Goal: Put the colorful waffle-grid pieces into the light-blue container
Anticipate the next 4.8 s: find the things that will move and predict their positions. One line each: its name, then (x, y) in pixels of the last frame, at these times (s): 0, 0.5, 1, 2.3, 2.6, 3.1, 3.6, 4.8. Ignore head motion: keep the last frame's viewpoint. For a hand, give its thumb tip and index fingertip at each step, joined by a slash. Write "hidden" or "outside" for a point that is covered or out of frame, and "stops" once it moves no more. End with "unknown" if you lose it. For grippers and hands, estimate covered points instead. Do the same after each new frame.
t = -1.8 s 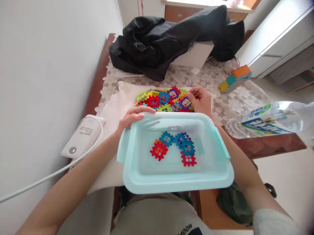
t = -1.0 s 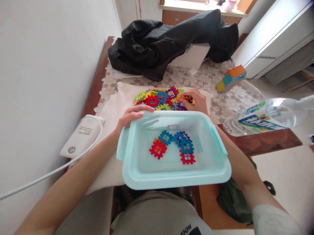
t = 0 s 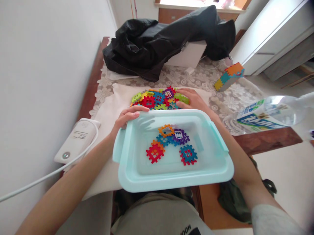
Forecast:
blue waffle piece: hidden hidden hidden (180, 99) (180, 102) (185, 96) hidden (170, 135)
red waffle piece: hidden hidden hidden hidden hidden (180, 103) (192, 97) (183, 148)
right hand: (176, 103)/(173, 94) (170, 108)/(170, 100) (172, 109)/(173, 106) (179, 102)/(176, 96) (174, 106)/(171, 101) (180, 99)/(179, 94) (191, 88)/(194, 88) (170, 110)/(170, 108)

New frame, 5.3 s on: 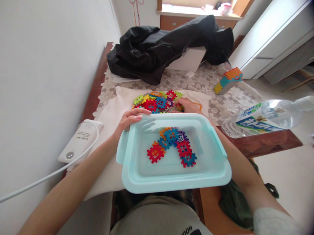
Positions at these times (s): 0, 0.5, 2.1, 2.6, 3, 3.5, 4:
yellow waffle piece: hidden hidden hidden (179, 107) (183, 103) (189, 101) (199, 98)
gray waffle piece with white window: hidden (170, 109) (170, 109) (176, 106) (182, 104) (189, 101) (202, 98)
right hand: (172, 112)/(173, 107) (175, 111)/(175, 107) (179, 105)/(177, 98) (175, 111)/(171, 107) (175, 108)/(174, 106) (187, 93)/(187, 97) (205, 87)/(195, 91)

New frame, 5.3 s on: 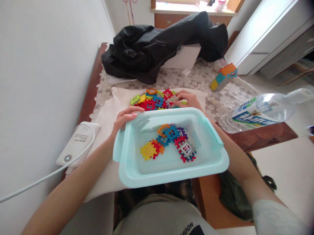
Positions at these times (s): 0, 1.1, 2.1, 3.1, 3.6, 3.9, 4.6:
lime-green waffle piece: hidden hidden (177, 100) (171, 135) stops
bunch of red and green waffle pieces: hidden hidden (168, 95) (168, 95) (174, 100) (175, 102) (177, 102)
right hand: (173, 101)/(176, 102) (173, 107)/(173, 105) (179, 95)/(179, 91) (169, 106)/(167, 98) (170, 106)/(170, 107) (175, 100)/(173, 101) (173, 106)/(173, 98)

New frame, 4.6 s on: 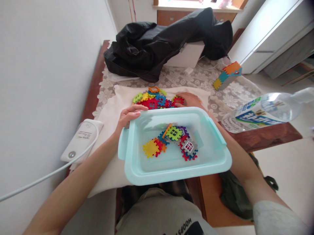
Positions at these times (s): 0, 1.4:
bunch of red and green waffle pieces: (179, 101) (195, 96)
right hand: (175, 104)/(175, 97) (199, 90)/(189, 77)

